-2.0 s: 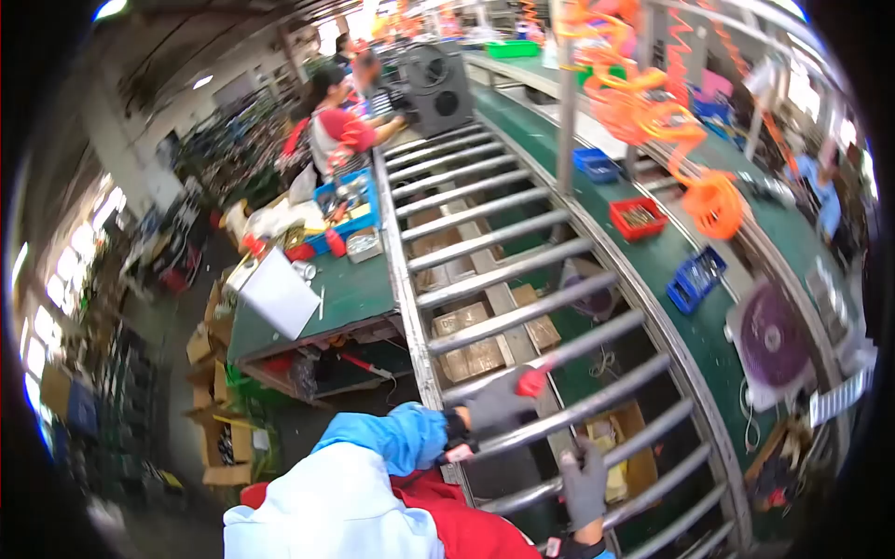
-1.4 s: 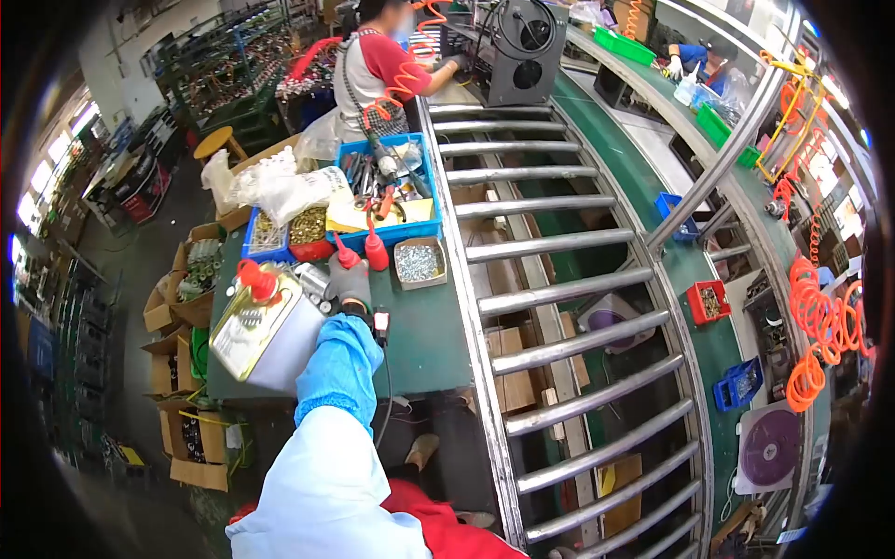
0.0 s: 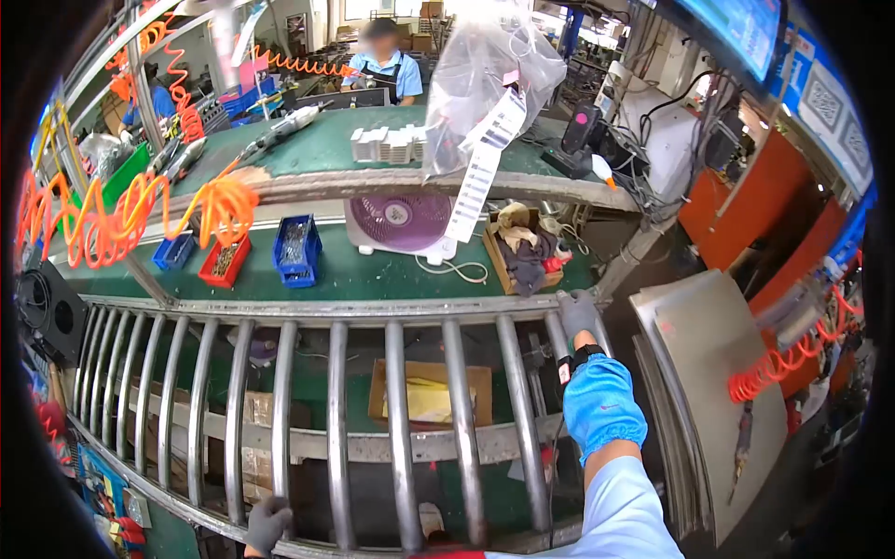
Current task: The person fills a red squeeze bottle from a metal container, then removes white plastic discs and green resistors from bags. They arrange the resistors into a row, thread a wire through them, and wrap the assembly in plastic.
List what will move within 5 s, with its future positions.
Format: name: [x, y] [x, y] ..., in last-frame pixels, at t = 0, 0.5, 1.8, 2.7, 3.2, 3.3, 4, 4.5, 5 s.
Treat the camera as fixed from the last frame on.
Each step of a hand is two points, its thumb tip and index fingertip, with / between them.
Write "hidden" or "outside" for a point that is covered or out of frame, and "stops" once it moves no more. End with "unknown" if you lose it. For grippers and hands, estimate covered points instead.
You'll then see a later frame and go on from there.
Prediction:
red pointed nozzle cap: [565, 259] [582, 253] hidden hidden hidden hidden hidden hidden hidden
left hand: [287, 513]/[286, 505] [316, 511]/[311, 503] unknown
right hand: [561, 294]/[572, 294] [567, 250]/[572, 256] unknown

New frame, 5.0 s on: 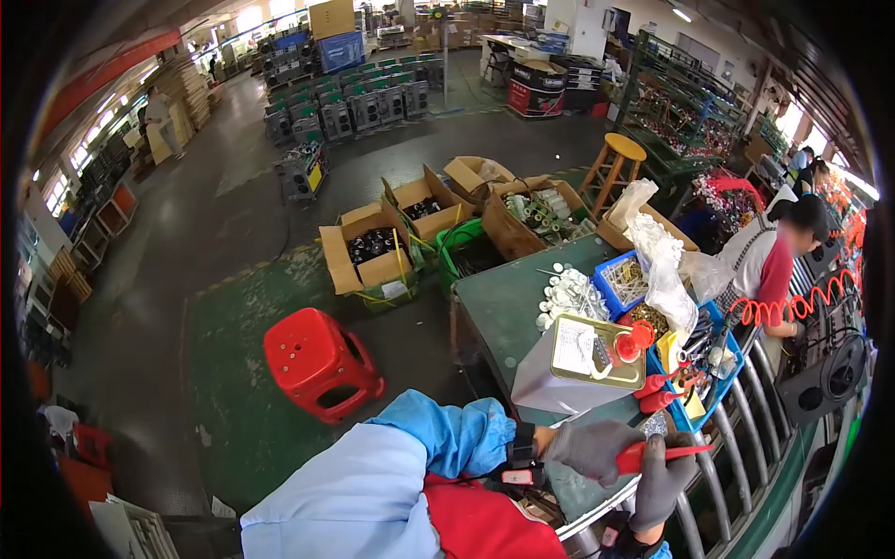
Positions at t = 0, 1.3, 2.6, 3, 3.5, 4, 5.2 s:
red squeeze bottle body: [631, 458] [613, 438] [618, 436] [616, 448] [626, 462] [621, 455] [599, 446]
red pointed nozzle cap: [677, 453] [612, 465] [623, 456] stops
left hand: [607, 479]/[632, 457] [608, 453]/[629, 429] [609, 449]/[628, 423] [610, 458]/[631, 436] [626, 486]/[624, 470] [610, 466]/[624, 443] [591, 460]/[606, 435]
right hand: [655, 441]/[657, 446] [616, 458]/[605, 466] [641, 468]/[647, 461] [634, 470]/[639, 464] [668, 469]/[658, 466] [644, 467]/[659, 454] [652, 554]/[651, 554]

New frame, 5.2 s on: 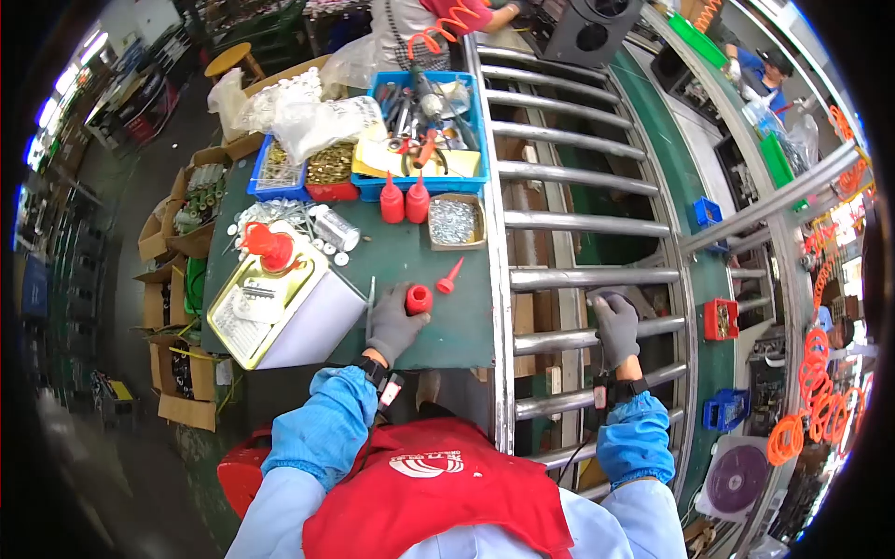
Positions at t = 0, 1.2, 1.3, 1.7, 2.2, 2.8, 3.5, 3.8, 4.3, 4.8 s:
rectangular metal can: [287, 305] [297, 290] [298, 296] [293, 294] [298, 299] [312, 374] [329, 372] [331, 363] [333, 356] [336, 354]
round red can cap: [257, 238] [240, 257] [225, 253] [255, 361] [251, 314] [231, 419] [344, 371] [366, 354] [386, 338] [394, 333]
left hand: [426, 319]/[409, 288] [275, 361]/[194, 314] [275, 362]/[196, 313] [282, 372]/[207, 321] [273, 370]/[220, 320] [264, 404]/[280, 394] [260, 417]/[268, 412] [259, 407]/[264, 403] [261, 394]/[259, 394] [261, 394]/[257, 392]
right hand: [597, 303]/[597, 303] [230, 261]/[220, 258] [212, 263]/[207, 253] [242, 363]/[241, 339] [239, 325]/[244, 319] [210, 430]/[212, 408] [360, 378]/[362, 363] [382, 359]/[382, 343] [399, 342]/[400, 330] [411, 335]/[409, 327]

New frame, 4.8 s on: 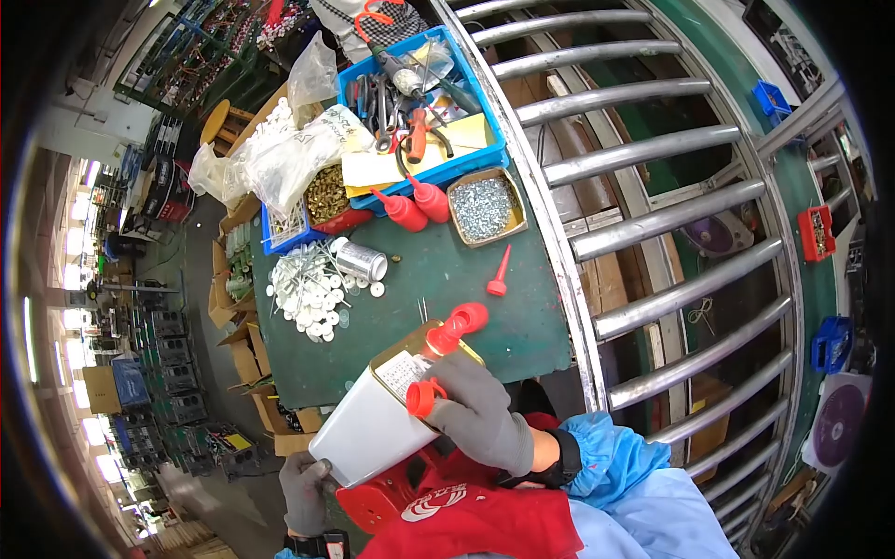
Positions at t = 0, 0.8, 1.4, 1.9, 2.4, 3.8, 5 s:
rectangular metal can: [383, 411] [380, 416] [378, 416] [376, 418] [371, 418] [362, 413] [361, 407]
round red can cap: [421, 398] [427, 395] [434, 392] [434, 390] [438, 388] [447, 384] [461, 383]
left hand: [322, 465]/[322, 458] [309, 473]/[308, 471] [302, 477]/[300, 480] [296, 477]/[298, 475] [286, 473]/[292, 465] [261, 468]/[268, 453] [246, 461]/[247, 453]
right hand: [435, 404]/[434, 391] [442, 404]/[436, 389] [447, 405]/[442, 386] [446, 403]/[445, 389] [450, 401]/[449, 389] [458, 399]/[449, 382] [465, 396]/[458, 377]

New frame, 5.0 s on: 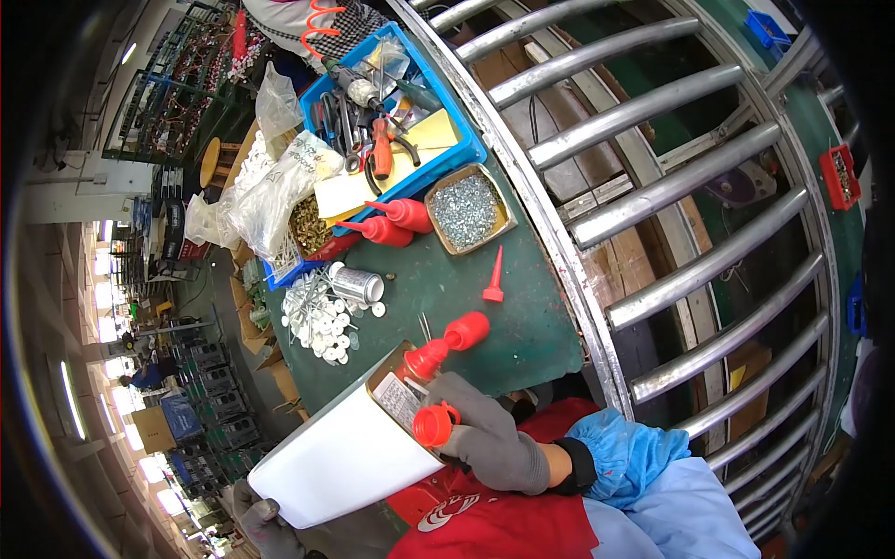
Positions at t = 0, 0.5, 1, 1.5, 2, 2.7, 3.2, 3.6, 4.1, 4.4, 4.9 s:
left hand: [263, 497]/[265, 489] [260, 496]/[261, 488] [258, 497]/[260, 483] [254, 496]/[255, 483] [253, 498]/[255, 486] [256, 499]/[259, 492] [273, 496]/[278, 490] stops

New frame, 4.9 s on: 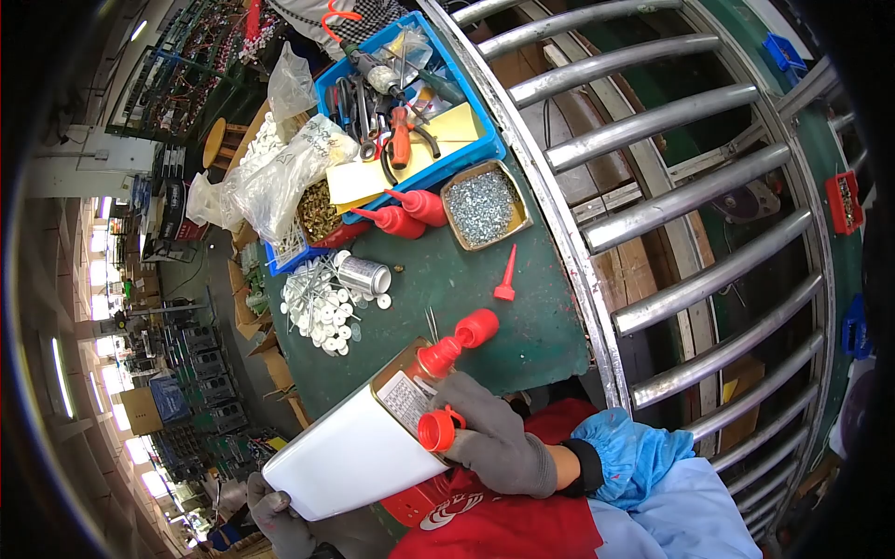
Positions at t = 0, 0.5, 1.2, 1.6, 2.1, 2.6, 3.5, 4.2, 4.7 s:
rectangular metal can: [361, 440] [360, 443] [361, 441] [379, 431] [392, 428] [389, 432] [394, 432] [404, 430] [409, 429]
round red can cap: [436, 429] [440, 430] [432, 436] [407, 454] [398, 465] [402, 463] [402, 467] [392, 479] [385, 488]
left hand: [278, 493]/[281, 484] [275, 495]/[279, 488] [277, 492]/[281, 484] [310, 482]/[316, 478] [338, 484]/[349, 472] [335, 487]/[346, 476] [333, 487]/[339, 482] [355, 485]/[363, 473] [364, 481]/[369, 475]
right hand: [445, 441]/[435, 418] [445, 444]/[443, 425] [442, 443]/[434, 424] [421, 460]/[413, 436] [413, 471]/[404, 445] [416, 470]/[409, 445] [418, 472]/[409, 447] [407, 481]/[398, 453] [407, 488]/[395, 466]

